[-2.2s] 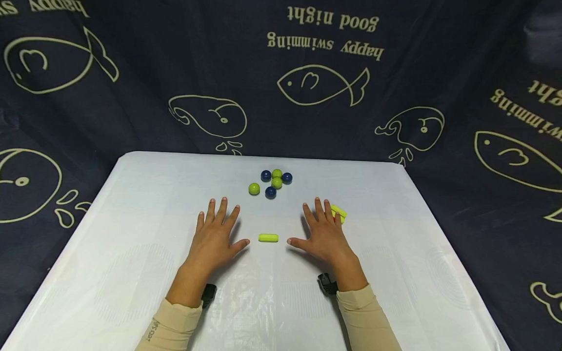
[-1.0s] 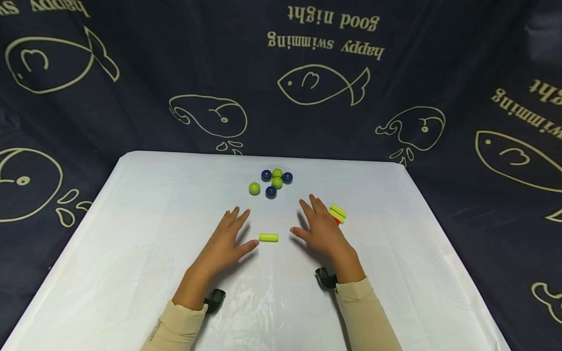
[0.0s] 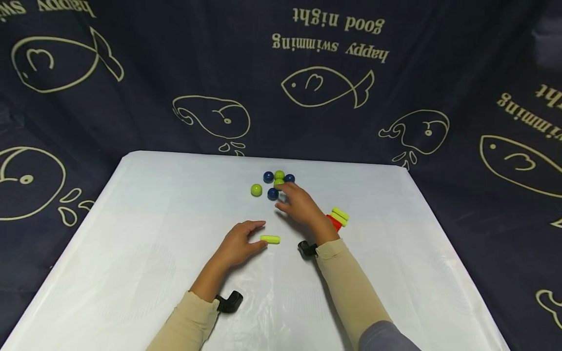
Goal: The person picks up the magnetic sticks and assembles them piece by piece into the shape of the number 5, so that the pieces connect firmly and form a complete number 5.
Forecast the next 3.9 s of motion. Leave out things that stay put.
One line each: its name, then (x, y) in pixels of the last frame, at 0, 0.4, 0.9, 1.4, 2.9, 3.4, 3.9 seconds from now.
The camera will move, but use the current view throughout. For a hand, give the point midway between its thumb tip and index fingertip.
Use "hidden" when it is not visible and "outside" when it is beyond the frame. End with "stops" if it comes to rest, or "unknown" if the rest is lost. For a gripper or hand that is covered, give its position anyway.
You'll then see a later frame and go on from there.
dark blue magnetic ball: (273, 194) (273, 195) (275, 201) (284, 211) (287, 236) stops
left hand: (265, 234) (268, 239) (268, 240) (266, 239) (268, 239) (268, 238) (255, 225)
right hand: (275, 197) (270, 195) (271, 201) (283, 212) (285, 237) stops

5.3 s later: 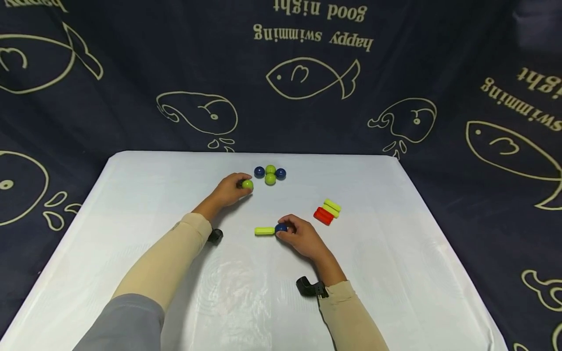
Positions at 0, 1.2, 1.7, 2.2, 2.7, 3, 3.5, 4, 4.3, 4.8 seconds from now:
green magnetic ball: (248, 184) (243, 210) (245, 228) (247, 230) (248, 230) (249, 229) stops
left hand: (250, 184) (245, 210) (247, 228) (248, 230) (249, 230) (249, 230) (249, 227) stops
right hand: (278, 230) (278, 230) (279, 230) (279, 230) (279, 229) (278, 229) (293, 220) (324, 217) (322, 220) (318, 222)

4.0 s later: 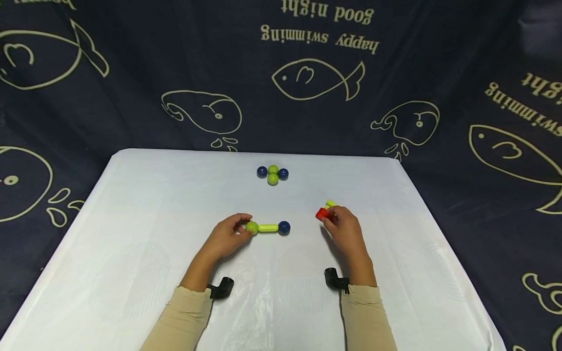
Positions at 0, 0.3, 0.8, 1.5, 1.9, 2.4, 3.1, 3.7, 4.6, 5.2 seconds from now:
red magnetic stick: (321, 216) (321, 216) (321, 219) (315, 223) (308, 222) (293, 224) (269, 238) (265, 246) (255, 240) (255, 238)
right hand: (326, 218) (325, 220) (321, 223) (316, 226) (310, 225) (295, 224) (274, 235) (268, 249) (256, 241) (255, 239)

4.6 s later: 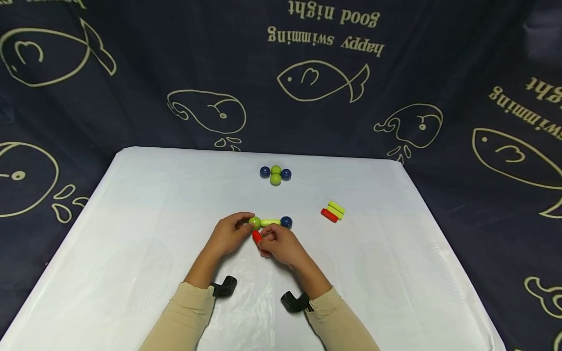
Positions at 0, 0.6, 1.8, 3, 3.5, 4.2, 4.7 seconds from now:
right hand: (259, 241) (258, 238) (257, 240) (275, 210) (281, 183) (274, 179) (271, 185)

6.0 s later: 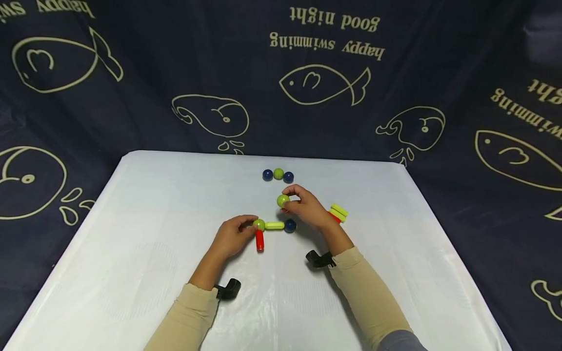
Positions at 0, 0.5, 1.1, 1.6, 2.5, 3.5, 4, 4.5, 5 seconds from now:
green magnetic ball: (283, 201) (282, 226) (272, 251) (263, 260) stops
left hand: (257, 224) (257, 224) (257, 224) (257, 224) (257, 224) (260, 225) (259, 224) (256, 229) (257, 256)
right hand: (283, 200) (283, 227) (273, 253) (262, 262) (262, 260) (262, 261) (263, 260) (306, 229) (335, 220)

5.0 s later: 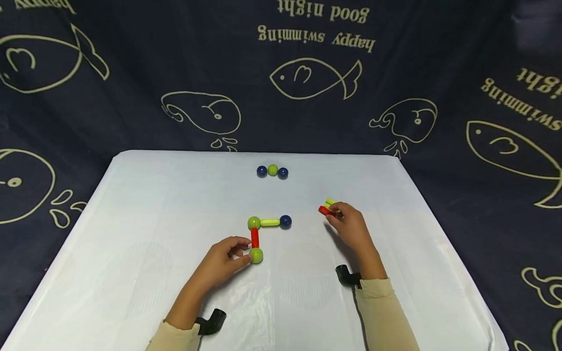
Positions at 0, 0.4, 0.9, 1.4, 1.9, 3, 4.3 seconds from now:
red magnetic stick: (326, 212) (326, 212) (325, 215) (320, 220) (304, 230) (276, 254) (273, 254)
right hand: (329, 215) (328, 217) (325, 219) (322, 222) (306, 234) (277, 254) (290, 223)

